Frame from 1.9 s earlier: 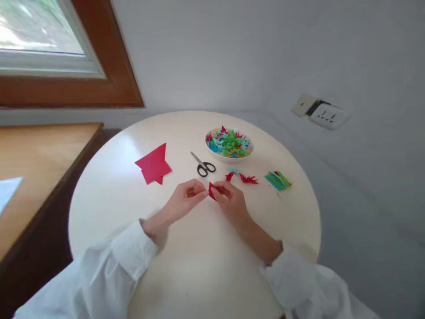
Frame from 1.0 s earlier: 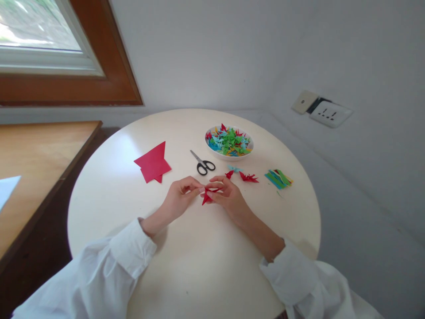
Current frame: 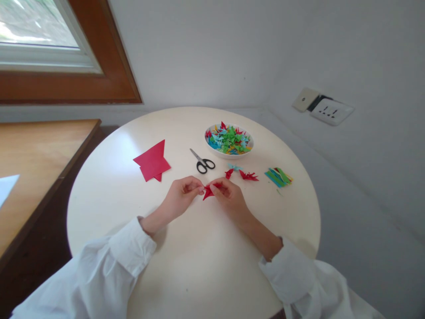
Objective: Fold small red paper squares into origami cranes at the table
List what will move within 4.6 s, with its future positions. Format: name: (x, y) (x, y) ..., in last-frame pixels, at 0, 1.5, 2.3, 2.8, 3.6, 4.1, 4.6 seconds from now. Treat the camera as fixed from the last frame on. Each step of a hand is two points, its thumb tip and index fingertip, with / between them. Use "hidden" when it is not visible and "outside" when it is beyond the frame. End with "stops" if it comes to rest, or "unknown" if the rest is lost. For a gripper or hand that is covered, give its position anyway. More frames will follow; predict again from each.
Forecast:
left hand: (206, 188)/(204, 191) (208, 192)/(203, 189) (210, 189)/(205, 189) (210, 192)/(207, 188) (210, 191)/(208, 189) (212, 196)/(209, 191) (211, 192)/(203, 184)

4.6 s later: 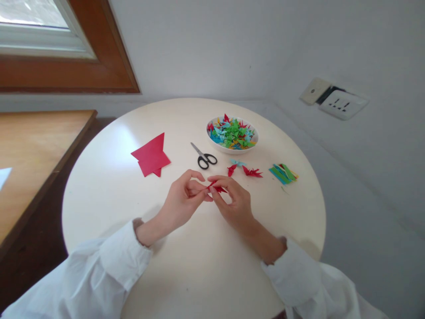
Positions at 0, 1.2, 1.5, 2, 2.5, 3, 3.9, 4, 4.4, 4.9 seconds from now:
red origami crane: (215, 188) (206, 185) (203, 184) (199, 186) (203, 187) stops
left hand: (213, 191)/(204, 182) (205, 188)/(209, 184) (202, 186)/(206, 184) (201, 187)/(204, 188) (204, 185)/(204, 189) (203, 186)/(203, 189) stops

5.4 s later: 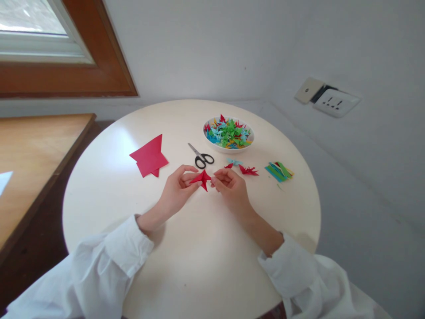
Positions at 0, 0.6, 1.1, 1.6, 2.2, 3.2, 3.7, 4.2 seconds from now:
red origami crane: (203, 178) (205, 180) (207, 182) (203, 183) (204, 181) (199, 209) (198, 220) (198, 218)
left hand: (205, 183)/(199, 174) (206, 182)/(202, 181) (205, 185)/(207, 182) (201, 183)/(203, 184) (200, 181)/(200, 184) (188, 215)/(186, 207) (187, 232)/(183, 225) (184, 223)/(183, 218)
right hand: (211, 178)/(215, 177) (209, 182)/(206, 181) (213, 182)/(210, 186) (209, 183)/(207, 186) (208, 180)/(209, 186) (211, 212)/(208, 205) (212, 218)/(210, 210) (211, 218)/(209, 213)

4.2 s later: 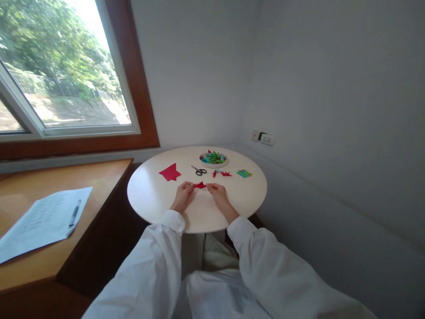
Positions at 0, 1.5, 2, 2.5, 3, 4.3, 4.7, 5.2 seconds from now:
red origami crane: (201, 185) (195, 185) (191, 183) (189, 184) (189, 183) (190, 183) (188, 184) (195, 186)
left hand: (195, 183)/(194, 186) (196, 185)/(195, 185) (191, 183)/(189, 183) (191, 183)/(188, 183) (182, 178)/(189, 180) (186, 180)/(190, 178) (185, 178)/(191, 179) (193, 184)/(197, 181)

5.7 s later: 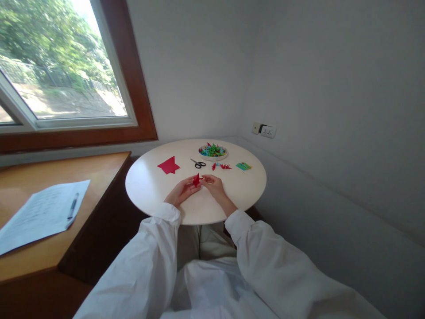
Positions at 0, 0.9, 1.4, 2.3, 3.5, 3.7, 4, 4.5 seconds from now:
right hand: (201, 180)/(202, 176) (198, 186)/(196, 182) (199, 186)/(195, 184) (201, 183)/(198, 182) (201, 183)/(198, 180) (201, 183)/(199, 180) (201, 183)/(199, 179) (200, 182)/(201, 176)

